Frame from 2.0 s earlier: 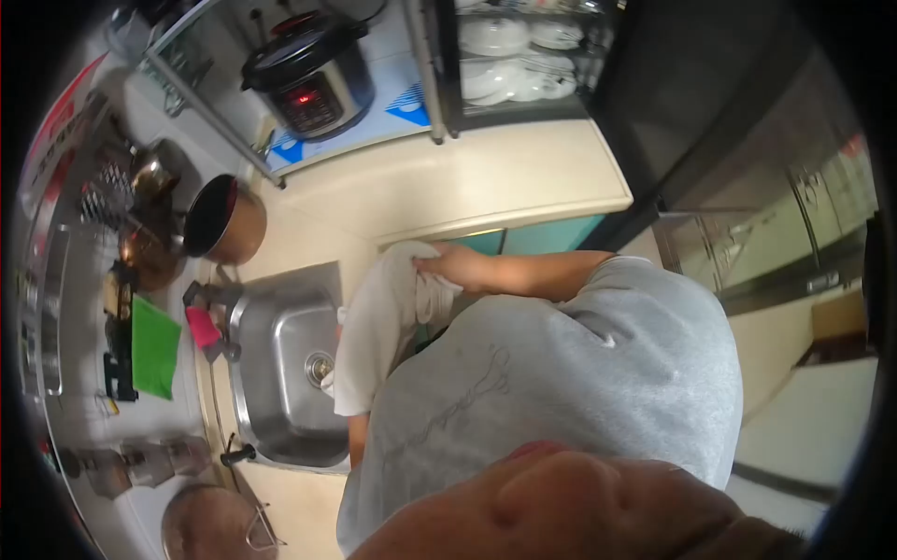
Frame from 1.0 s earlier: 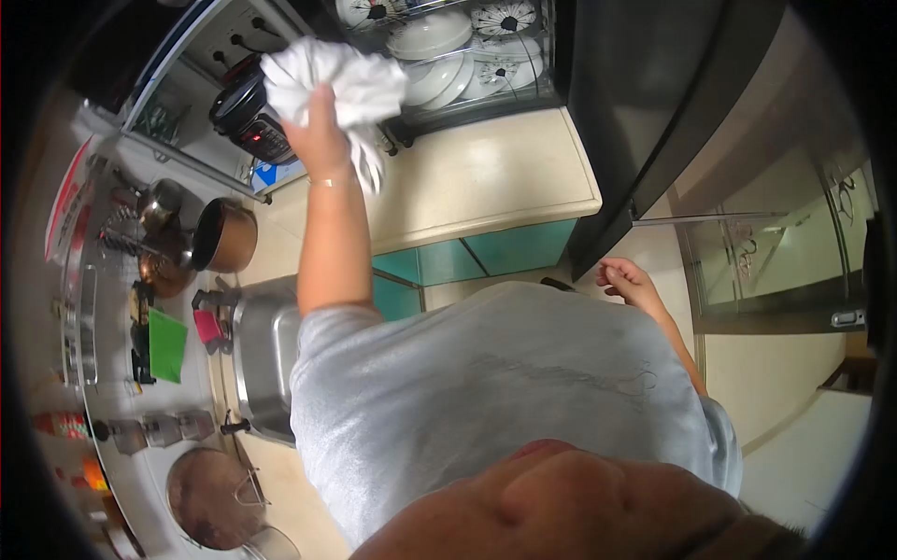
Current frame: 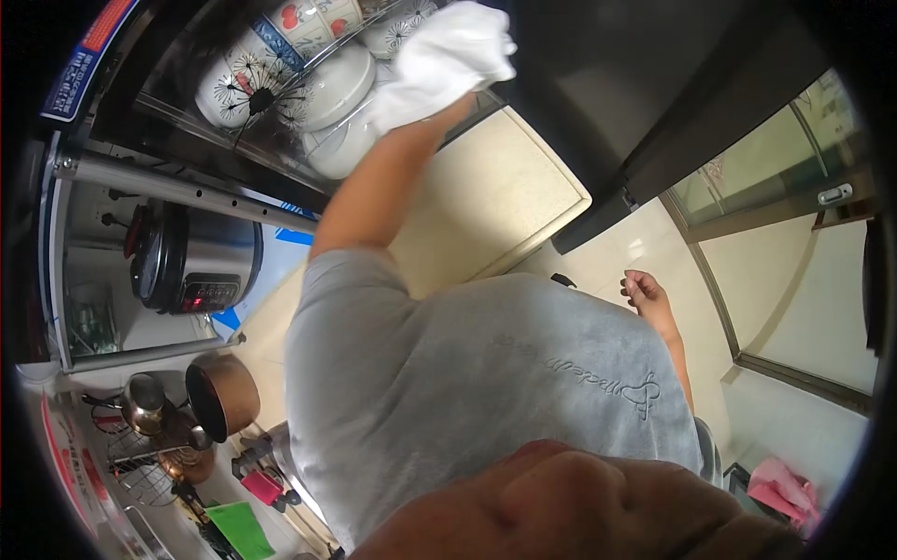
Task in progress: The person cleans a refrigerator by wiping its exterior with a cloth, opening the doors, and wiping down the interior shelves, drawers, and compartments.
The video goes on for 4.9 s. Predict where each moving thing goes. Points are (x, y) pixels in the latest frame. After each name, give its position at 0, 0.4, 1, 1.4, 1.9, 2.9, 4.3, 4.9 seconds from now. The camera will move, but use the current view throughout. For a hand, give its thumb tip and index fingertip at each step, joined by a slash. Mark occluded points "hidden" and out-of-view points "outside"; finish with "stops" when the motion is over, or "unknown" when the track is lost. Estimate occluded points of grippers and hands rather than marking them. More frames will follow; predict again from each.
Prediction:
white cloth: (448, 59) (396, 172) (486, 8) (432, 122) outside (662, 18) (657, 91) (780, 193)
left hand: (469, 102)/(470, 83) (421, 174)/(426, 154) (536, 15)/outside (479, 146)/(496, 130) outside (709, 99)/(691, 35) (674, 113)/(660, 68) (788, 252)/(779, 193)
right hand: (627, 282)/(626, 277) (636, 290)/(634, 286) (682, 136)/(753, 134) (684, 125)/(758, 132) (724, 142)/(777, 126) unknown

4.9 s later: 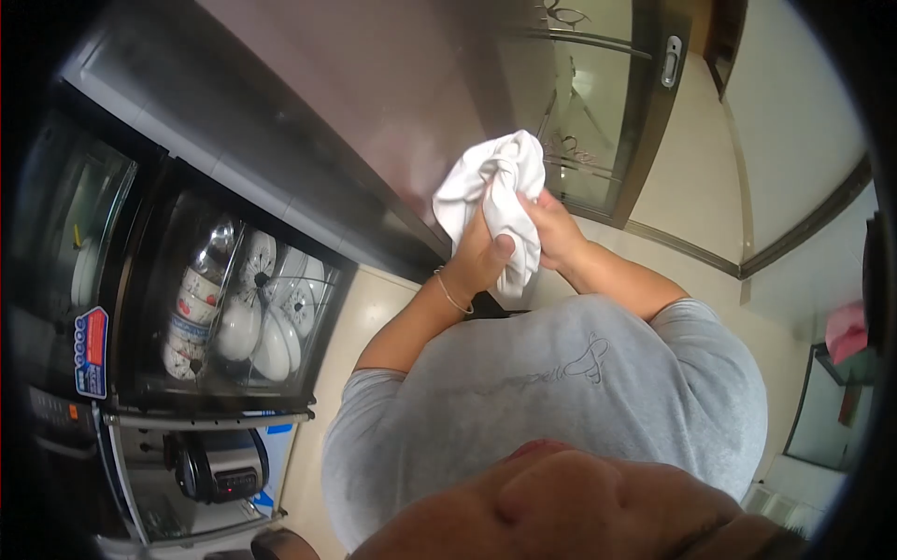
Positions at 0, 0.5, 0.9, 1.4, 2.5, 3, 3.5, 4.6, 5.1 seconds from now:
white cloth: (493, 193) (497, 166) (508, 191) (527, 156) (533, 196) (531, 210) (535, 182) (513, 98) (543, 110)
left hand: (516, 246)/(505, 187) (411, 168)/(357, 160) (447, 154)/(394, 148) (448, 162)/(391, 160) (448, 158)/(383, 168) (450, 160)/(385, 165) (448, 165)/(383, 163) (447, 161)/(389, 157) (445, 159)/(380, 159)
right hand: (514, 200)/(493, 184) (493, 204)/(492, 183) (504, 218)/(513, 184) (528, 144)/(529, 148) (524, 187)/(528, 181) (534, 185)/(521, 196) (537, 164)/(529, 177) (505, 139)/(509, 98) (529, 112)/(539, 106)

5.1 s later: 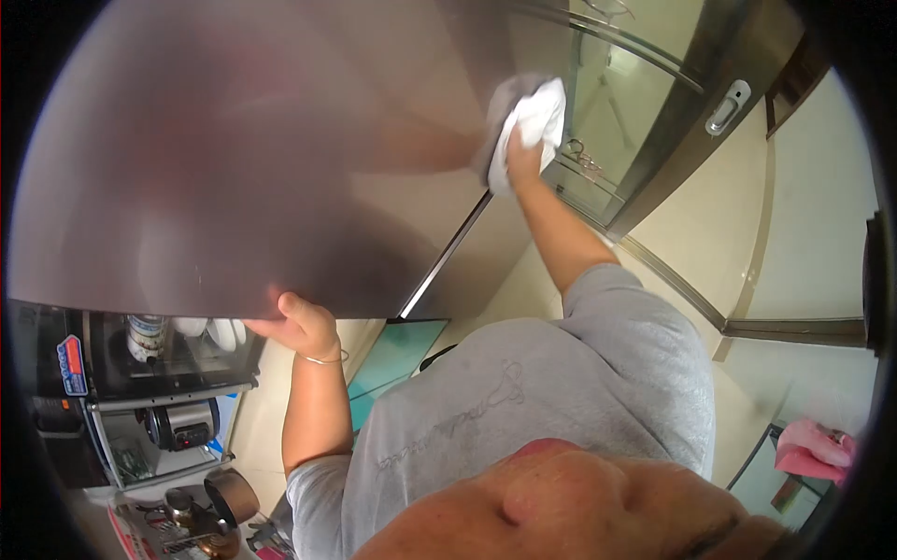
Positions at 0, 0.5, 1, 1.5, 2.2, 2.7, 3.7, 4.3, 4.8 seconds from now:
white cloth: (528, 126) (327, 213) (378, 204) (238, 168) (166, 207) (343, 199) (537, 115) (566, 83) (497, 221)
left hand: (288, 296)/(233, 276) (278, 302)/(230, 286) (281, 304)/(232, 289) (283, 314)/(232, 301) (285, 313)/(236, 299) (287, 302)/(238, 296) (298, 295)/(252, 281) (303, 286)/(267, 273) (301, 295)/(260, 282)
right hand: (506, 128)/(527, 117) (356, 274)/(330, 239) (382, 270)/(366, 230) (207, 188)/(212, 92) (160, 213)/(113, 139) (351, 262)/(320, 210) (515, 120)/(549, 102) (561, 71)/(565, 75) (505, 199)/(496, 204)

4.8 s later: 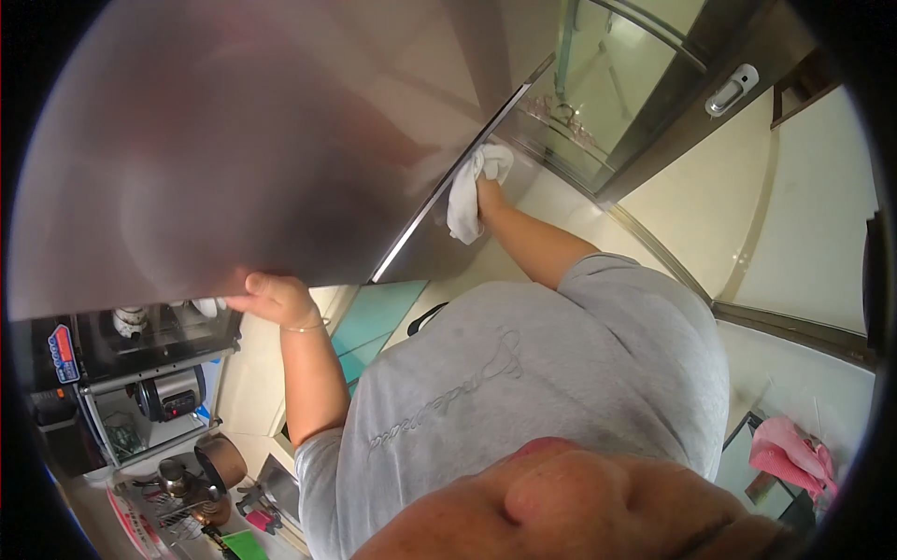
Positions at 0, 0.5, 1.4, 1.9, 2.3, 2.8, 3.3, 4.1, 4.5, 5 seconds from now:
white cloth: (472, 186) (474, 176) (406, 312) (466, 350) (536, 382) (554, 387) (549, 311) (516, 4) (629, 97) (644, 112)
upper refrigerator door: (259, 140) (259, 140) (286, 206) (343, 216) (586, 285) (719, 231) (772, 149) (745, 76) (747, 70) (723, 61)
left hand: (252, 275)/(220, 261) (249, 291)/(210, 271) (266, 297)/(216, 296) (391, 394)/(345, 397) (480, 434)/(496, 432) (536, 397)/(556, 348) (543, 311)/(529, 258) (568, 31)/outside (661, 137)/(661, 92) (680, 118)/(664, 84)
right hand: (481, 164)/(472, 169) (463, 161)/(475, 152) (399, 327)/(404, 304) (455, 365)/(468, 343) (527, 380)/(527, 365) (738, 411)/(750, 381) (834, 300)/(840, 284) (841, 250)/(840, 229) (822, 218)/(830, 215) (822, 214)/(831, 211)

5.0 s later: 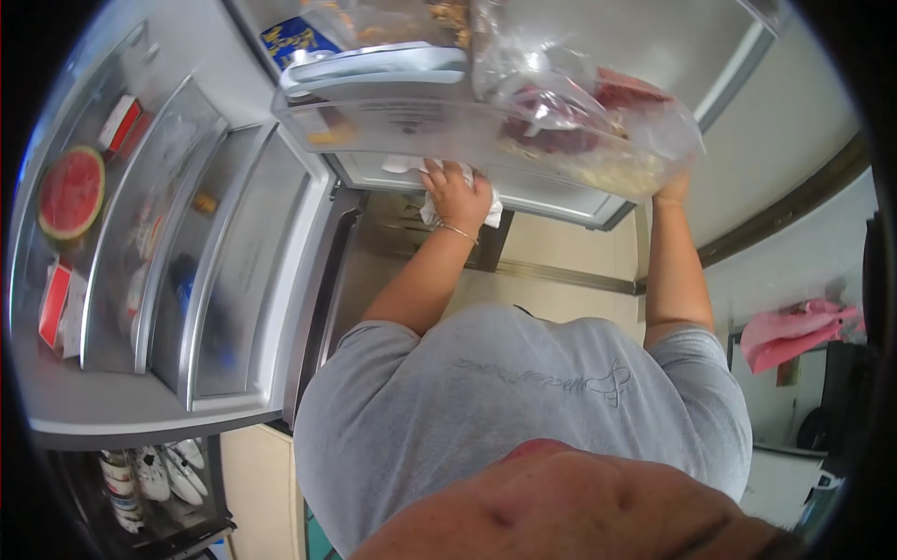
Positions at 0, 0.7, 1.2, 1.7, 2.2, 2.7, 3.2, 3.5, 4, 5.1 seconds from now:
white cloth: (446, 193) (546, 208) (532, 206) (435, 186) (444, 207) (418, 203) (394, 204) (438, 228) (448, 256) (453, 352)
upper refrigerator door: (505, 91) (518, 119) (504, 138) (506, 121) (509, 115) (503, 85) (486, 60) (493, 57) (409, 110) (409, 110)
left hand: (479, 176)/(453, 157) (552, 231)/(563, 231) (542, 229)/(553, 229) (459, 198)/(464, 180) (467, 206)/(435, 182) (382, 174)/(363, 189) (352, 164)/(340, 182) (427, 187)/(404, 183) (433, 261)/(451, 251) (454, 371)/(467, 332)
right hand: (662, 150)/(670, 139) (683, 140)/(660, 137) (665, 143)/(668, 132) (658, 142)/(667, 125) (679, 137)/(674, 116) (683, 141)/(680, 119) (681, 143)/(671, 126) (682, 144)/(668, 130) (585, 223)/(601, 213) (470, 288)/(471, 281)

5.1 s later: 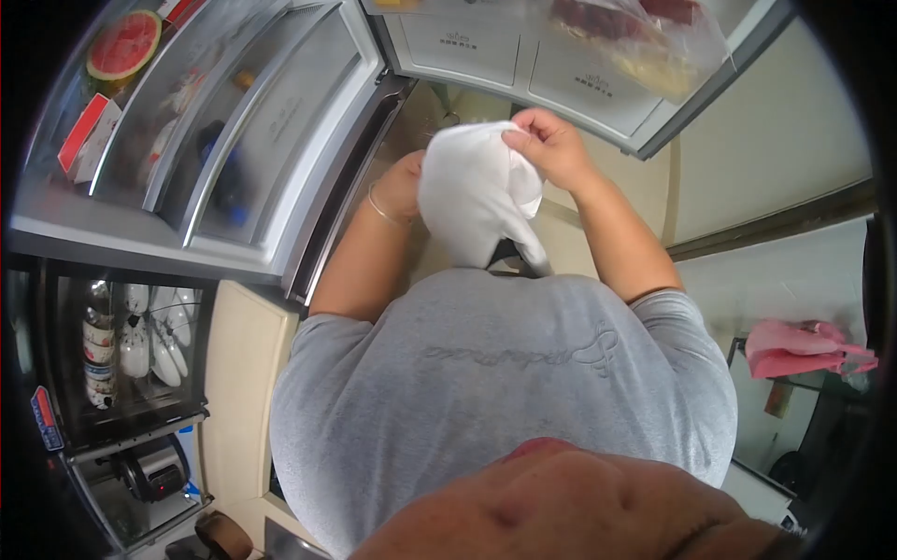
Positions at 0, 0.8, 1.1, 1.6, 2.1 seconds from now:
white cloth: (476, 192) (234, 296) (246, 278) (272, 244) (314, 243)
red and white ginseng packet: hidden hidden hidden (463, 67) (472, 131)
left hand: (475, 200)/(495, 169) (270, 273)/(265, 270) unknown

